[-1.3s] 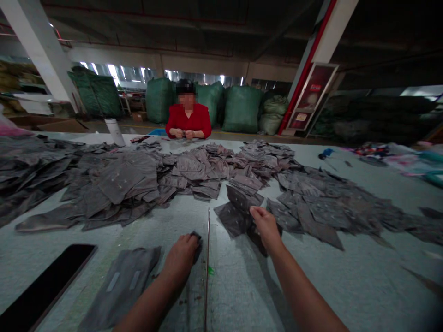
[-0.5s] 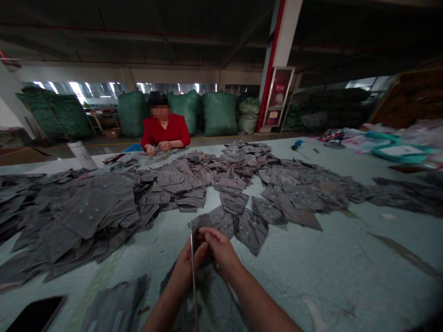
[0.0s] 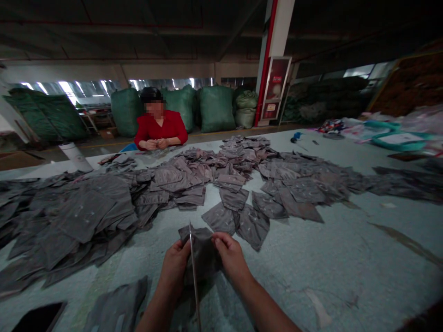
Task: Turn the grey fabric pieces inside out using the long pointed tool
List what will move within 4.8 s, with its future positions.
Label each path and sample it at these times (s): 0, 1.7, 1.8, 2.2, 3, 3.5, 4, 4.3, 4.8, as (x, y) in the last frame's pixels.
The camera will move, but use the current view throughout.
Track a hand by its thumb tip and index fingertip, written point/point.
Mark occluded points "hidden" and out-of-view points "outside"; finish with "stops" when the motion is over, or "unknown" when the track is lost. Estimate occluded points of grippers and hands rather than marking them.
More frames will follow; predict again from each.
grey fabric piece: (201, 254) (213, 237) (212, 231) (211, 237) (197, 238) (196, 228) (190, 217) (190, 219) (181, 226)
left hand: (197, 239)/(198, 238) (195, 232)/(200, 228) (209, 246)/(207, 231) (197, 254)/(207, 230) (192, 225)/(201, 234) (193, 225)/(190, 223) (192, 216)/(187, 211) (193, 226)/(190, 222) (187, 232)/(187, 230)
right hand: (217, 239)/(212, 237) (217, 221)/(210, 230) (217, 218)/(211, 227) (215, 221)/(210, 226) (202, 230)/(196, 239) (203, 218)/(197, 223) (199, 208)/(193, 208) (199, 217)/(192, 214) (194, 227)/(185, 222)

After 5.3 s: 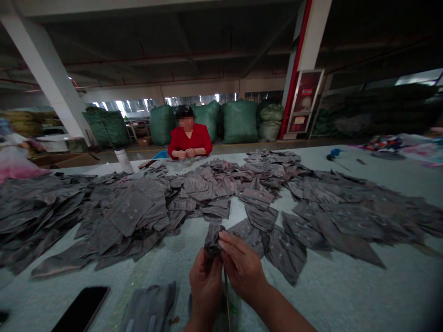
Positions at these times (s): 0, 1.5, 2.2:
grey fabric piece: (214, 240) (215, 250) (220, 269)
left hand: (222, 254)/(220, 247) (216, 248)/(218, 243) (218, 283)/(218, 283)
right hand: (226, 253)/(217, 244) (227, 281)/(220, 269) (229, 306)/(222, 282)

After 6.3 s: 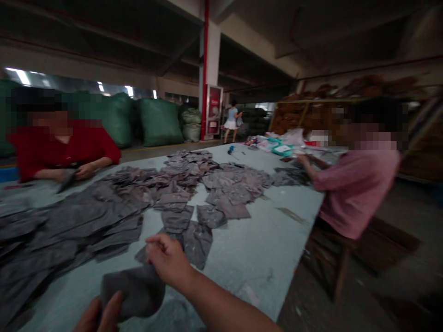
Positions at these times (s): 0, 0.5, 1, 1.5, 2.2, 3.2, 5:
grey fabric piece: (133, 290) (135, 284) (137, 277) (129, 288) (122, 321) (119, 328) (111, 330)
right hand: (150, 245)/(146, 244) (278, 191)/(255, 207) (170, 226)/(166, 235) (123, 256)/(124, 274) (122, 282)/(121, 294) (120, 272)/(116, 294) (119, 285)/(109, 315)

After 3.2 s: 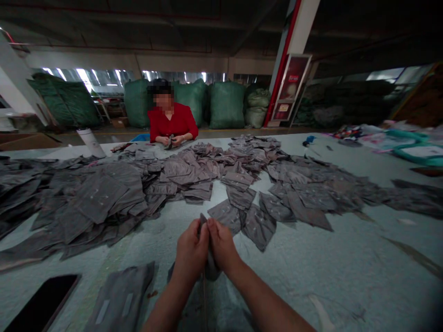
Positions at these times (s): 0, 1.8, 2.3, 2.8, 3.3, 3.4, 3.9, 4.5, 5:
grey fabric piece: (208, 254) (202, 251) (204, 250) (206, 252) (201, 226) (202, 232) (199, 250) (208, 248) (205, 247)
left hand: (207, 224)/(210, 229) (201, 221)/(203, 224) (202, 216)/(207, 219) (206, 214)/(209, 217) (185, 230)/(190, 239) (185, 244)/(191, 257) (188, 241)/(188, 229) (205, 218)/(209, 228) (203, 221)/(205, 218)
right hand: (209, 217)/(205, 231) (208, 226)/(201, 241) (206, 224)/(204, 240) (208, 224)/(206, 237) (206, 219)/(207, 222) (210, 218)/(210, 216) (212, 227)/(209, 230) (207, 217)/(206, 231) (208, 220)/(205, 234)

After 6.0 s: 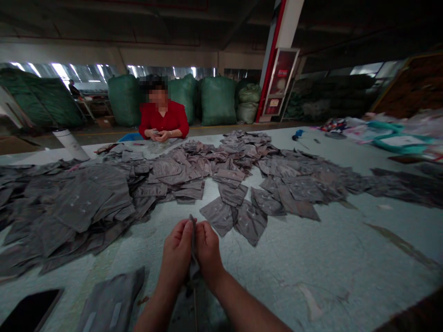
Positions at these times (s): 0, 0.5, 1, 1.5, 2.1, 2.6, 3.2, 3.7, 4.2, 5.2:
grey fabric piece: (194, 249) (190, 250) (193, 244) (186, 254) (192, 252) (192, 252) (192, 251) (192, 253) (192, 255) (184, 243)
left hand: (193, 221)/(196, 220) (192, 220)/(197, 225) (181, 221)/(187, 225) (184, 260)/(185, 260) (186, 220)/(190, 225) (187, 221)/(192, 228) (187, 215)/(190, 214) (188, 223)/(192, 220) (189, 222)/(193, 230) (176, 223)/(178, 232)
right hand: (198, 222)/(193, 234) (197, 223)/(192, 235) (187, 211)/(187, 217) (185, 227)/(191, 239) (193, 229)/(197, 242) (194, 234)/(194, 250) (191, 217)/(191, 228) (194, 226)/(191, 240) (195, 225)/(192, 240) (184, 232)/(184, 230)

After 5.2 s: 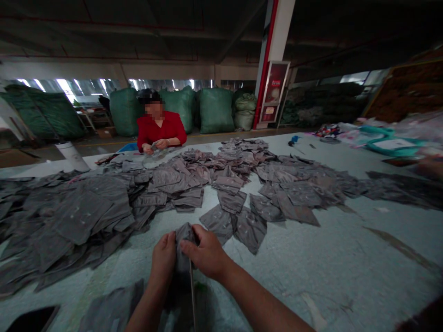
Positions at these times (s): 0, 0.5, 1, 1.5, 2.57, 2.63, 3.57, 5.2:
grey fabric piece: (183, 254) (182, 271) (188, 266) (189, 268) (189, 256) (189, 256) (116, 308) hidden
left hand: (175, 233)/(178, 243) (177, 260)/(178, 269) (186, 228)/(188, 239) (183, 228)/(188, 237) (182, 223)/(186, 220) (182, 224)/(185, 220) (112, 277)/(113, 269) unknown
right hand: (183, 242)/(183, 239) (190, 245)/(193, 263) (191, 241)/(194, 260) (191, 241)/(193, 260) (194, 234)/(194, 248) (194, 235)/(194, 248) (220, 226)/(216, 228) unknown

